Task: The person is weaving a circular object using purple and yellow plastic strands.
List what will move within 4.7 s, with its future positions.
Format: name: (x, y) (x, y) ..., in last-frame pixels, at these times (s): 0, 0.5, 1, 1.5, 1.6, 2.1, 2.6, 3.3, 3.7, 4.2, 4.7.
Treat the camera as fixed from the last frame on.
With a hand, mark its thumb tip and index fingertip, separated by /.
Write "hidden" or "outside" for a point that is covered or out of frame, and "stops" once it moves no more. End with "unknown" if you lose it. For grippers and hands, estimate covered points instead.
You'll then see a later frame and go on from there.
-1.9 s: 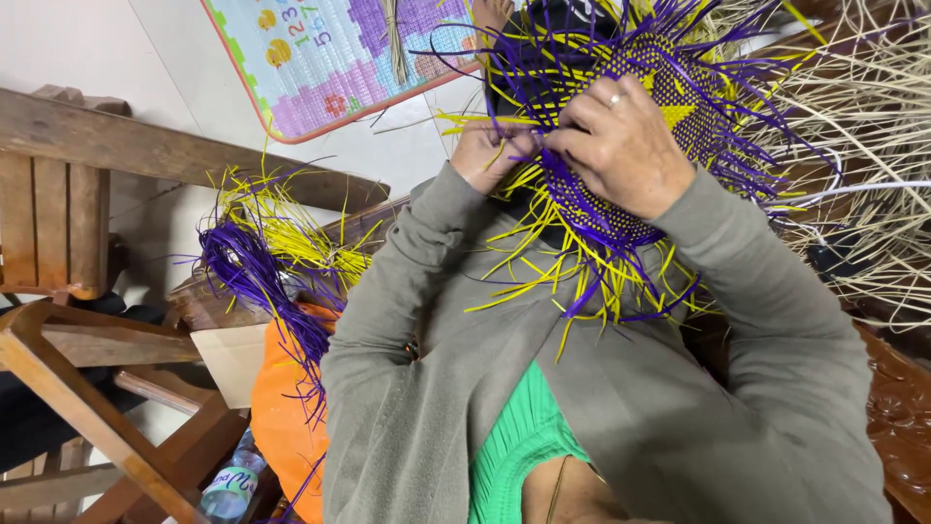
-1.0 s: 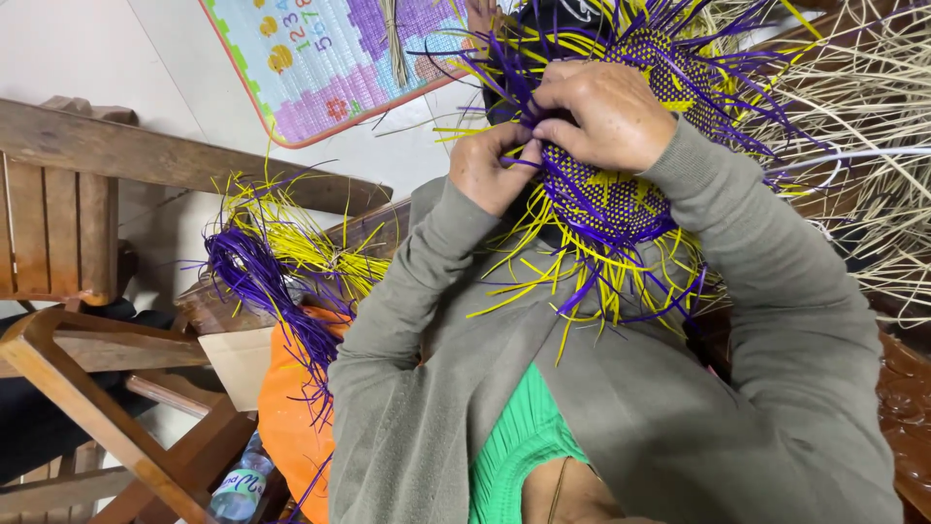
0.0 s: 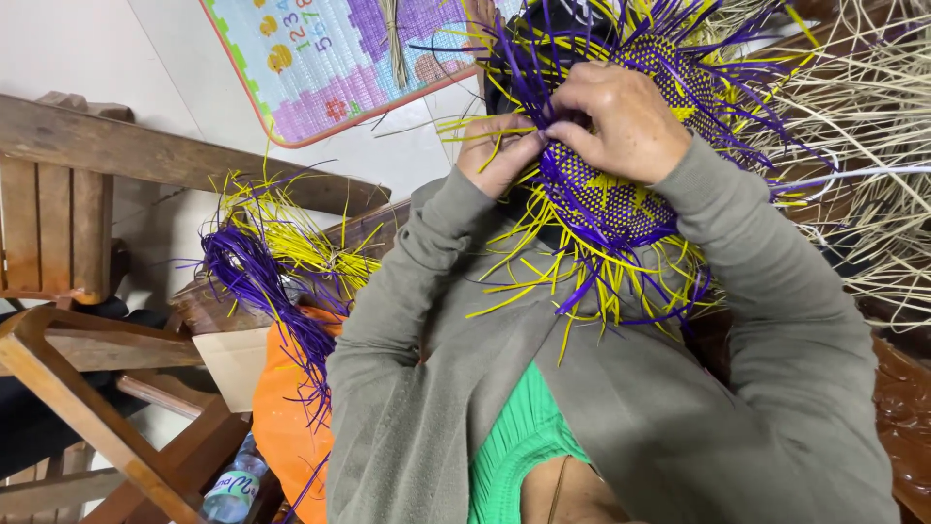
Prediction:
left hand: (538, 141)/(539, 147) (532, 133)/(542, 139) (547, 137)/(550, 134) (543, 137)/(547, 132) (540, 139)/(543, 133) (551, 141)/(550, 147) (555, 140)/(546, 122) (554, 141)/(546, 128) (550, 142)/(537, 128) (533, 140)/(513, 118) (540, 147)/(536, 140)
right hand: (553, 134)/(560, 115) (569, 156)/(571, 132) (556, 119)/(556, 106) (558, 126)/(562, 106) (558, 131)/(562, 114) (585, 154)/(574, 143) (569, 125)/(565, 105) (585, 175)/(576, 166) (563, 139)/(549, 118) (551, 164)/(544, 150) (500, 238)/(484, 219)

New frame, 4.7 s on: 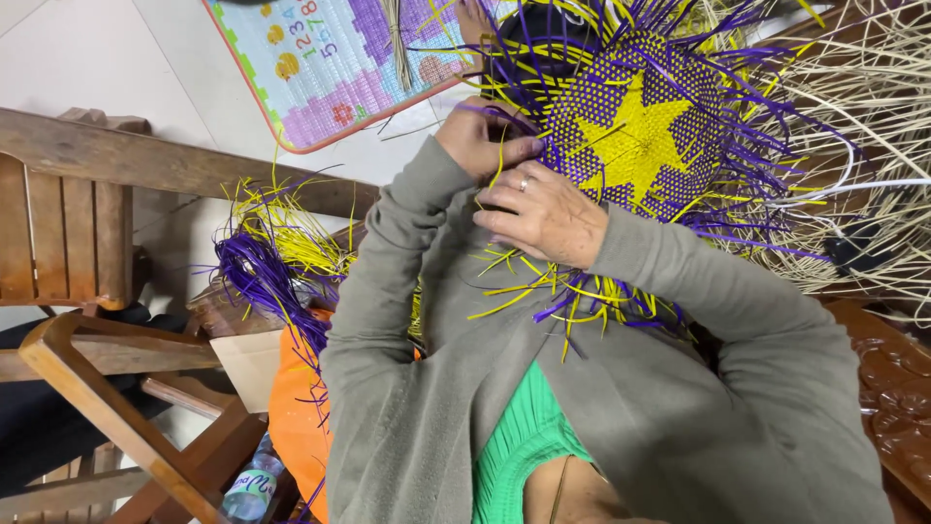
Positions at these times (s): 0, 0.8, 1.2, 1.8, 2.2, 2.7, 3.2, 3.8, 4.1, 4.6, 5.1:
left hand: (537, 144)/(533, 138) (521, 140)/(513, 152) (520, 144)/(516, 150) (530, 142)/(522, 151) (528, 135)/(520, 146) (538, 137)/(529, 147) (532, 135)/(530, 137) (543, 142)/(540, 136) (544, 144)/(543, 143) (537, 141)/(527, 133) (533, 136)/(528, 121)
right hand: (499, 235)/(482, 217) (550, 142)/(540, 132) (533, 132)/(543, 110) (530, 115)/(539, 105) (539, 123)/(556, 105) (545, 124)/(542, 110) (543, 126)/(549, 112) (550, 117)/(544, 108) (560, 127)/(543, 118) (557, 126)/(536, 115) (555, 117)/(551, 103)

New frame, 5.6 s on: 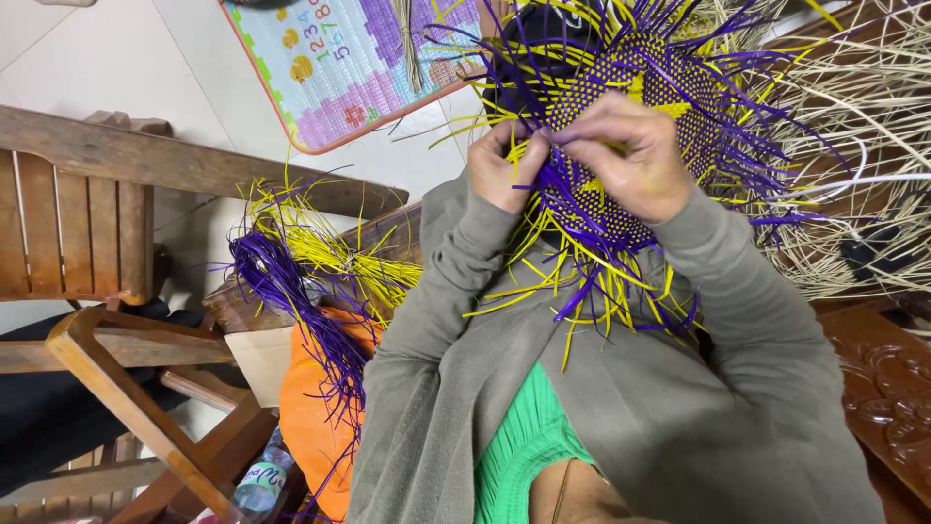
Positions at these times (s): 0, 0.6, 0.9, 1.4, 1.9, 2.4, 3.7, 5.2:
left hand: (543, 136)/(536, 142) (537, 139)/(537, 151) (534, 139)/(540, 147) (535, 145)/(533, 140) (524, 137)/(536, 144) (534, 134)/(534, 136) (541, 139)/(540, 127) (547, 120)/(552, 120)
right hand: (570, 147)/(563, 137) (583, 153)/(566, 130) (570, 157)/(558, 129) (544, 137)/(551, 122) (552, 162)/(550, 141) (544, 123)/(554, 112) (557, 128)/(552, 108) (524, 193)/(538, 177)

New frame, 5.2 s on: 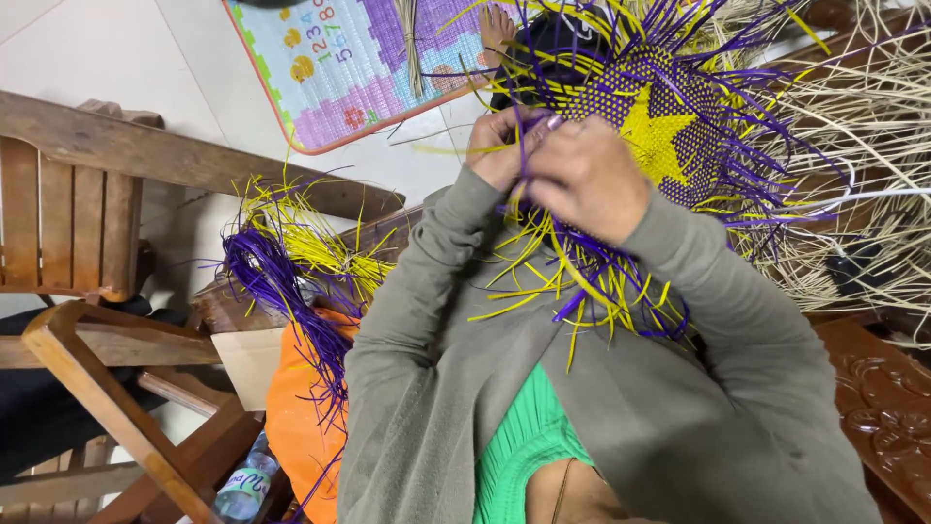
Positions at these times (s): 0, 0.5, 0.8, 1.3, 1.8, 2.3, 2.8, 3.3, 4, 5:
left hand: (548, 125)/(553, 126) (445, 127)/(448, 109) (447, 210)/(446, 185) (536, 142)/(516, 131) (534, 140)/(532, 116) (530, 136)/(526, 150) (537, 143)/(532, 147) (534, 131)/(543, 137) (544, 136)/(549, 119) (550, 137)/(539, 142)
right hand: (526, 195)/(540, 179) (769, 139)/(729, 108) (579, 154)/(584, 120) (578, 151)/(570, 130) (558, 154)/(566, 134) (552, 146)/(563, 128) (552, 141)/(561, 119) (565, 167)/(564, 142) (562, 119)/(561, 101) (557, 120)/(567, 109)

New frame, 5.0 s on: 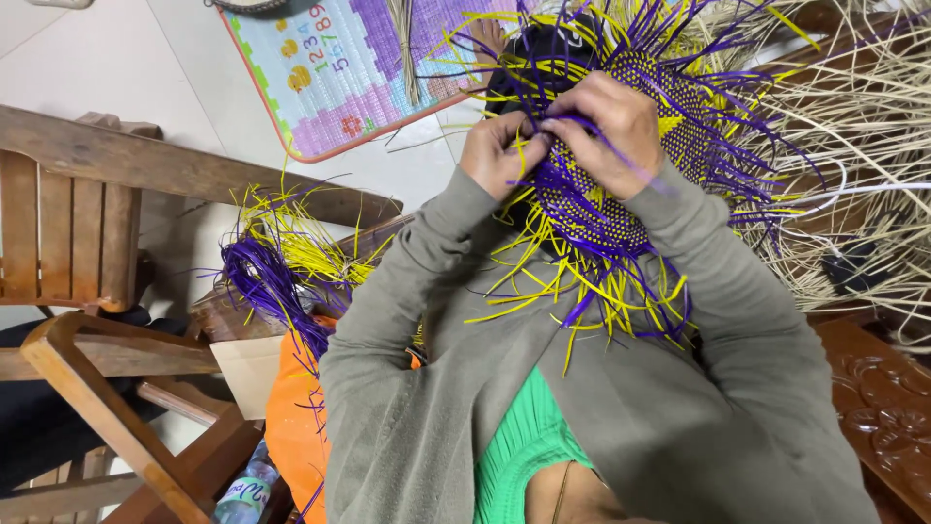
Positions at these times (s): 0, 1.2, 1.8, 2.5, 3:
left hand: (544, 142)/(533, 146) (542, 141)/(543, 125) (536, 137)/(533, 125) (513, 137)/(517, 115) (500, 148)/(513, 133)
right hand: (550, 125)/(560, 114) (575, 123)/(574, 110) (590, 83)/(579, 85) (542, 147)/(520, 142) (554, 159)/(544, 127)

